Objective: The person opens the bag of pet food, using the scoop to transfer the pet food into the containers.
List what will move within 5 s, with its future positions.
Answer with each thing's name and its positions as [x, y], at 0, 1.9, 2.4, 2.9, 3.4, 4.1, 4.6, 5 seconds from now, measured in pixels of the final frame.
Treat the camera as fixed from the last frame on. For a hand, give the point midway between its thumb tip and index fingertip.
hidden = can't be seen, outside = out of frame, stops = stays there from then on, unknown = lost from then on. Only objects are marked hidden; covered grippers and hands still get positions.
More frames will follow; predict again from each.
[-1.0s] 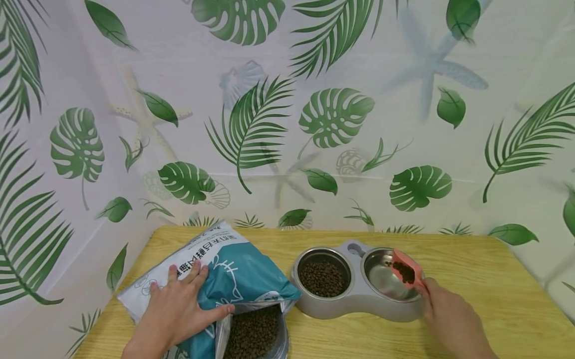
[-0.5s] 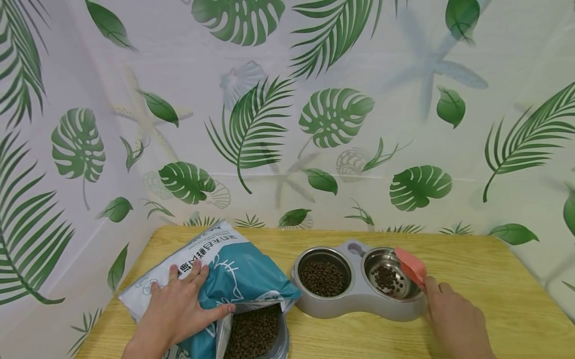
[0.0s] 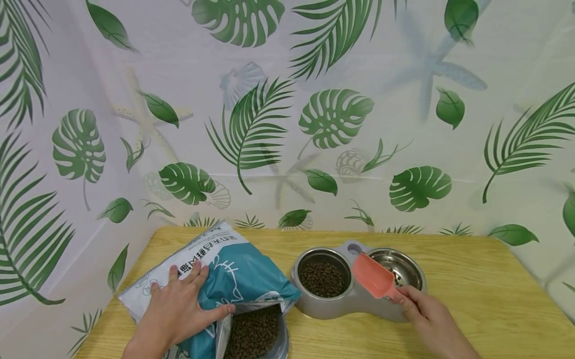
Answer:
pink plastic scoop: [376, 279] hidden hidden [264, 336] [280, 323] [367, 284] [404, 277] [412, 275]

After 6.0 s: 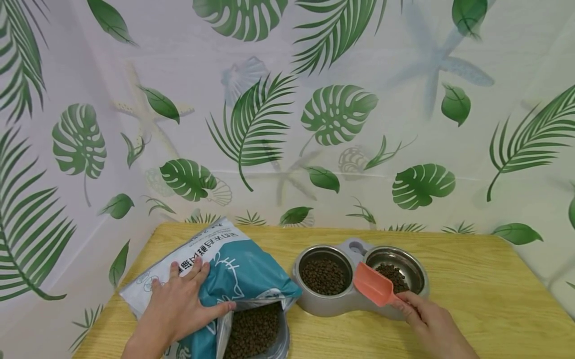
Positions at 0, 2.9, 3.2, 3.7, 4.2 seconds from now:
pink plastic scoop: [376, 287] [262, 334] [271, 325] [333, 284] [380, 275]
right hand: [392, 291] [288, 337] [299, 329] [352, 291] [393, 281]

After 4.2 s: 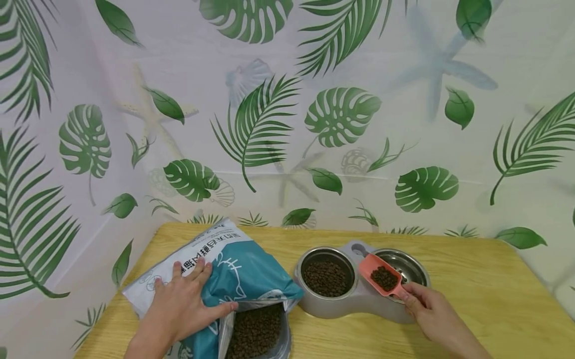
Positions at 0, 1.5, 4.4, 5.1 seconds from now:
pink plastic scoop: [383, 277] [380, 279] [264, 337] [316, 300]
right hand: [396, 284] [395, 287] [294, 342] [341, 304]

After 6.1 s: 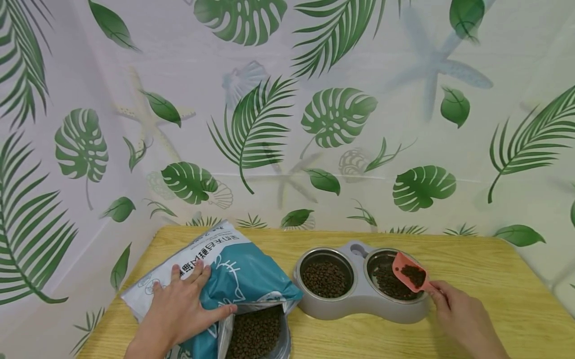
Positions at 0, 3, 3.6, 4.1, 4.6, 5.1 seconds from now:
pink plastic scoop: [411, 273] hidden hidden [266, 334] [312, 301] [362, 283]

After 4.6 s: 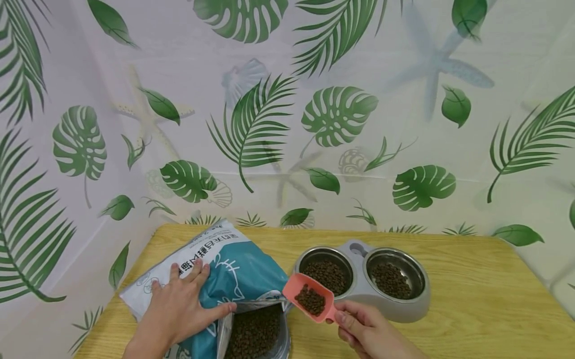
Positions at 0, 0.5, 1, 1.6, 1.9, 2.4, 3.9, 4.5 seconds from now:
pink plastic scoop: [312, 300] [361, 282] [397, 274] [401, 274] [415, 271] [386, 272] [262, 343] [269, 339]
right hand: [335, 305] [377, 284] [413, 275] [411, 274] [424, 277] [400, 281] [284, 337] [297, 339]

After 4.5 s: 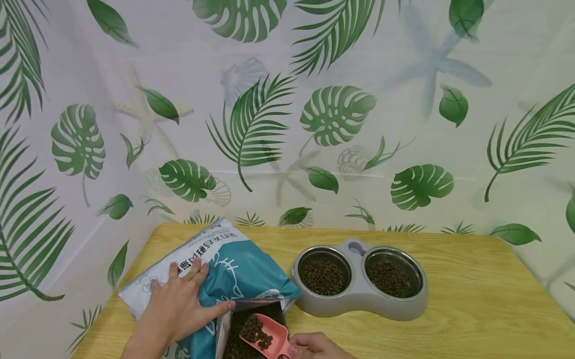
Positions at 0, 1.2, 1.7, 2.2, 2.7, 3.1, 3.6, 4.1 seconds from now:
pink plastic scoop: [268, 337] [369, 278] [412, 273] [406, 273] [410, 267] [359, 291] [311, 331] [282, 347]
right hand: [295, 337] [385, 282] [422, 272] [414, 275] [417, 273] [379, 299] [342, 334] [307, 340]

